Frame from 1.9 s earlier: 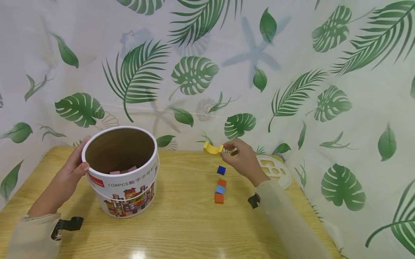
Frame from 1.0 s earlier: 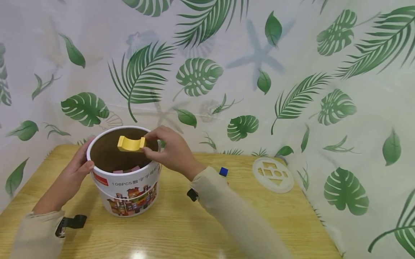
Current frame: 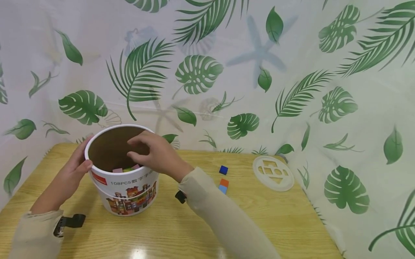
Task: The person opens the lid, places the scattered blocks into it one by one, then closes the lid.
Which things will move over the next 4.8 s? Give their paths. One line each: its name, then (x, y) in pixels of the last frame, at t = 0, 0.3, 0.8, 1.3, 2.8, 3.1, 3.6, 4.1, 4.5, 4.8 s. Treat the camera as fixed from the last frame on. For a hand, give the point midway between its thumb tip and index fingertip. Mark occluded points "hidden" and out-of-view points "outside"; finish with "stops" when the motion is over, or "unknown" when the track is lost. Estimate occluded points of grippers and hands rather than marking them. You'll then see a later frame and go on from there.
orange cube block: (224, 183) (224, 183) (224, 183) (224, 183) (224, 181) (224, 181) (228, 174) (176, 133) (130, 142) (122, 149)
right hand: (144, 149) (177, 144) (234, 168) (234, 179) (230, 179) (230, 179) (232, 172) (187, 136) (146, 142) (139, 148)

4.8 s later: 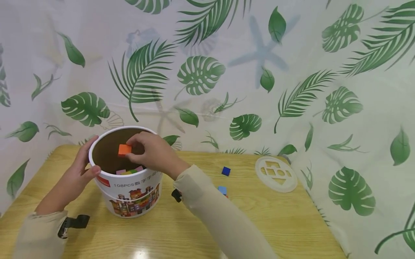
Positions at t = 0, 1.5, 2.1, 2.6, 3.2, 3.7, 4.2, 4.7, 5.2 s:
light blue cube block: (223, 190) (223, 190) (222, 190) (221, 189) (223, 172) (175, 137) (127, 145) hidden hidden
right hand: (141, 149) (234, 179) (230, 185) (227, 185) (229, 169) (187, 138) (145, 146) (143, 150) (143, 150)

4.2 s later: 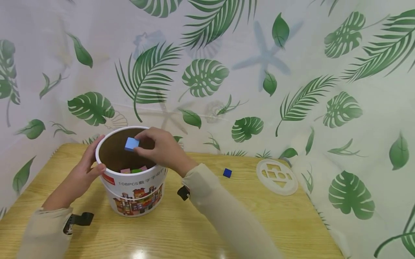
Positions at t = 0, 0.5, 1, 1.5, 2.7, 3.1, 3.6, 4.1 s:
dark blue cube block: (227, 173) (227, 173) (227, 173) hidden (227, 173) (228, 173) (228, 173) (203, 148)
right hand: (149, 146) (147, 150) (147, 149) (202, 146) (234, 170) (235, 171) (234, 169) (212, 148)

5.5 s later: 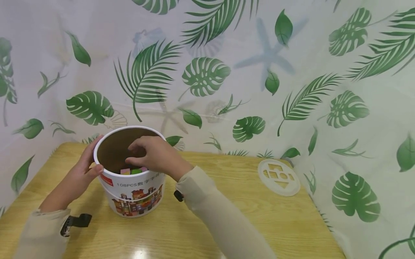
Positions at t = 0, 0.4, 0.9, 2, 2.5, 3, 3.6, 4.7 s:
orange cube block: hidden hidden hidden (224, 203) (224, 201) (212, 165) (153, 140) hidden
right hand: (143, 154) (144, 152) (186, 148) (232, 198) (232, 196) (221, 165) (169, 142) (146, 153)

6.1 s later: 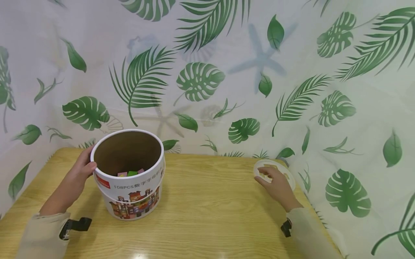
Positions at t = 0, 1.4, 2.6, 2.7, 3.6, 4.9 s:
white shape-sorter lid: (274, 175) (272, 177) (257, 184) (258, 183) (242, 180) (209, 147)
right hand: (258, 169) (277, 190) (280, 190) (279, 189) (265, 178) (234, 152)

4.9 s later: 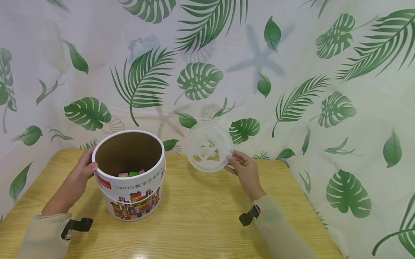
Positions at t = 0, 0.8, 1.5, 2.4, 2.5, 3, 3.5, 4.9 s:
white shape-sorter lid: (209, 147) (166, 121) (133, 143) (127, 153) stops
left hand: (117, 150) (117, 149) (112, 146) (126, 150) (126, 150) (125, 151) (126, 154) (127, 158)
right hand: (233, 152) (196, 137) (169, 154) (162, 149) (162, 149) (162, 151) (162, 153) (165, 154)

